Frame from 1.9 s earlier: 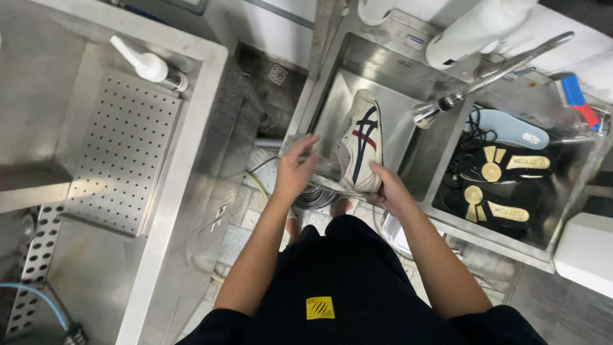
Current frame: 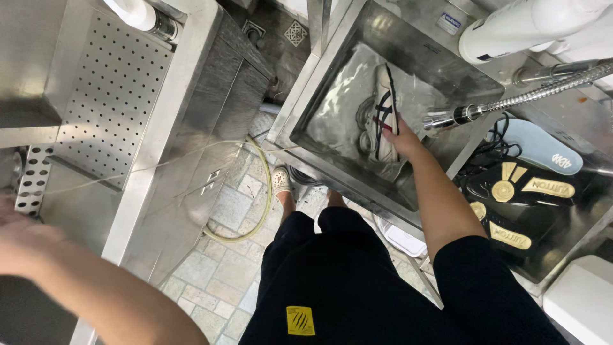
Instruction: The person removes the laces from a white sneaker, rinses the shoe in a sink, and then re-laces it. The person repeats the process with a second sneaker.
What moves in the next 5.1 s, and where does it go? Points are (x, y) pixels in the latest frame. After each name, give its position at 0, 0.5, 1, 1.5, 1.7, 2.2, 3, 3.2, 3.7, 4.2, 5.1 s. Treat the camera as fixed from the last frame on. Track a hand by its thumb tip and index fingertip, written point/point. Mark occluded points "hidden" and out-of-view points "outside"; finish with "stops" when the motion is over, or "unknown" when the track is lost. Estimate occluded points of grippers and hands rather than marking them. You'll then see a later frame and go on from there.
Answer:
white sneaker with navy and red stripes: (384, 115) (384, 119) (374, 116) (360, 108) (350, 109) (360, 108) (366, 96) stops
off-white shoelace: (144, 170) (205, 136) (231, 149) (249, 153) (252, 155) (250, 158) (247, 160) (246, 158) (247, 158) (251, 154) (261, 142)
left hand: outside (206, 143)/(207, 137) (221, 154)/(223, 148) (243, 159)/(246, 153) (244, 160)/(246, 154) (239, 166)/(242, 161) (237, 167)/(239, 162) (236, 168)/(238, 162) (238, 166)/(241, 161) (248, 163)/(246, 154) (262, 154)/(262, 152)
right hand: (383, 133)/(392, 115) (384, 136)/(392, 126) (384, 138)/(395, 132) (359, 144)/(380, 119) (369, 139)/(372, 119) (374, 135)/(379, 125) (351, 146)/(369, 123) (350, 147)/(367, 122) stops

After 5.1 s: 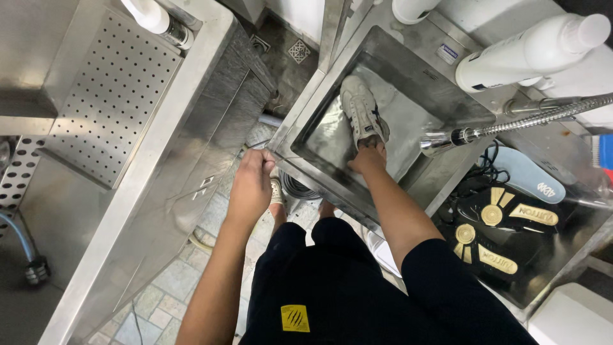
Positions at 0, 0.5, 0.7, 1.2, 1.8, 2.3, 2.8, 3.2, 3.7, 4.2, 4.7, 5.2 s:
off-white shoelace: (267, 151) (278, 105) (283, 116) (293, 117) (302, 128) (107, 103) (146, 86) stops
left hand: (270, 162)/(270, 161) (205, 162)/(213, 155) (238, 148)/(247, 147) (277, 150)/(272, 142) (287, 160)/(284, 152) (89, 121)/(88, 122) (236, 158)/(230, 143) (289, 195)/(282, 162) stops
right hand: (349, 164)/(364, 143) (350, 165)/(366, 139) (350, 165)/(364, 140) (348, 165)/(363, 145) (348, 167)/(363, 145) (345, 166)/(361, 141) (345, 167)/(361, 147) (346, 168)/(360, 147) (347, 169)/(362, 145) (350, 149)/(362, 144) (361, 144)/(366, 147) (363, 144)/(368, 145)

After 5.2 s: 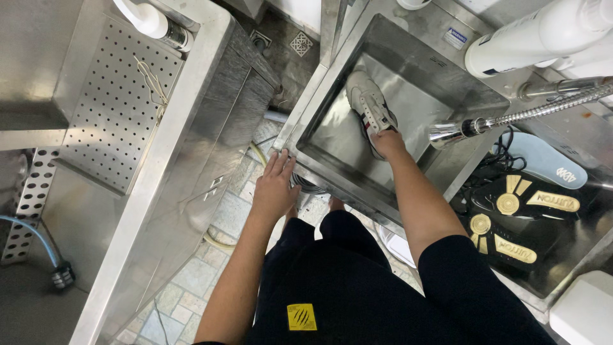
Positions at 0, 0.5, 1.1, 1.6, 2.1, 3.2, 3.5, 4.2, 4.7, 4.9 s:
white sneaker with navy and red stripes: (372, 107) (371, 107) (376, 124) (375, 128) (363, 136) (364, 116) (361, 116) stops
right hand: (371, 134)/(377, 136) (372, 134)/(376, 136) (388, 133)/(385, 138) (392, 137)/(392, 138) (379, 157)/(391, 140) (372, 150)/(371, 130) (366, 152)/(366, 129) stops

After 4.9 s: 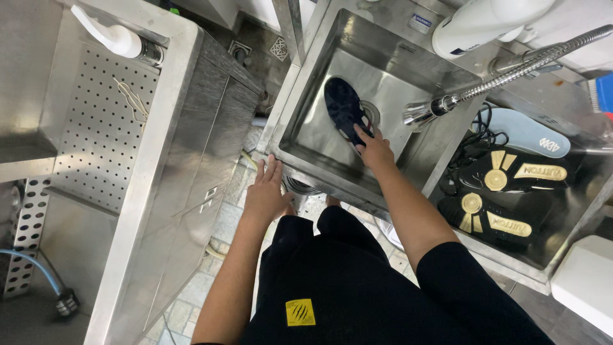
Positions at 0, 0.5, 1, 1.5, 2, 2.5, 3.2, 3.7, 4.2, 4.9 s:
white sneaker with navy and red stripes: (347, 112) (347, 112) (347, 112) (348, 112) (347, 112) (347, 112) (341, 127) (361, 167) stops
white sneaker with navy and red stripes: hidden hidden hidden hidden hidden hidden outside outside outside (335, 192)
left hand: (292, 198)/(278, 161) (293, 196)/(278, 160) (293, 197)/(278, 160) (294, 197)/(279, 161) (294, 197)/(279, 161) (293, 196)/(278, 161) (282, 193)/(271, 163) (285, 193)/(282, 167) (264, 206)/(263, 182) (319, 226)/(316, 197)
right hand: (357, 148)/(354, 126) (358, 148)/(355, 125) (357, 147)/(355, 125) (358, 148)/(355, 125) (357, 148)/(354, 125) (356, 148)/(354, 124) (353, 166)/(353, 139) unknown

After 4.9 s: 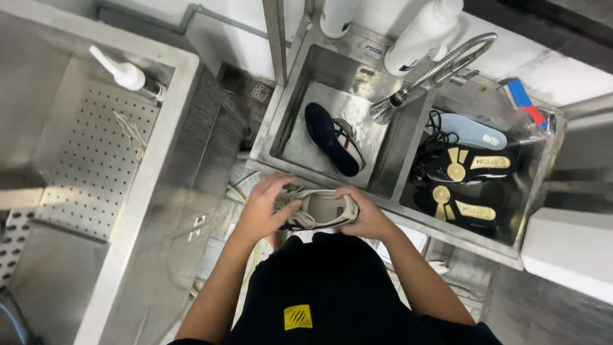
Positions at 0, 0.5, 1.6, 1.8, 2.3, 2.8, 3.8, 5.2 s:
white sneaker with navy and red stripes: (334, 140) (343, 137) (333, 130) (331, 131) (330, 127) (329, 126) (336, 132) (336, 132)
white sneaker with navy and red stripes: (312, 208) (306, 207) (302, 212) (300, 206) (301, 199) (305, 192) (305, 188) (290, 178)
off-white shoelace: (285, 201) (316, 176) (311, 208) (310, 202) (311, 197) (313, 192) (301, 195) (244, 161)
left hand: (294, 200)/(289, 177) (297, 198)/(298, 200) (286, 196)/(290, 199) (285, 189)/(288, 194) (289, 182)/(285, 194) (293, 183)/(277, 185) (297, 205)/(293, 200) (228, 168)/(230, 167)
right hand: (342, 230)/(335, 198) (360, 179)/(361, 152) (356, 155)/(359, 137) (359, 149)/(356, 143) (352, 151)/(355, 144) (349, 153)/(347, 139) (319, 191)/(319, 174) (294, 181)/(294, 171)

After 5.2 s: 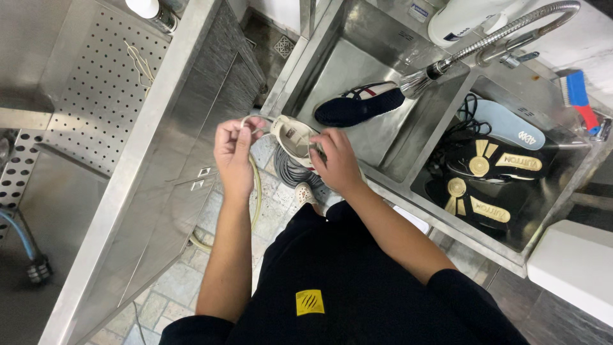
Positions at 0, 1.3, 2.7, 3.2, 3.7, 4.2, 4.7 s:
white sneaker with navy and red stripes: (302, 146) (322, 158) (323, 156) (325, 153) (322, 153) (334, 151) (328, 146)
off-white shoelace: (261, 123) (330, 155) (298, 156) (333, 160) (332, 150) (316, 157) (256, 156)
left hand: (242, 128)/(244, 127) (322, 159)/(304, 147) (253, 147)/(228, 148) (329, 155)/(317, 148) (327, 157)/(326, 146) (283, 157)/(275, 164) (224, 149)/(204, 144)
right hand: (312, 152)/(314, 141) (358, 135)/(356, 120) (323, 177)/(343, 137) (331, 165)/(348, 137) (334, 159)/(342, 137) (345, 156)/(353, 135) (341, 149)/(345, 132)

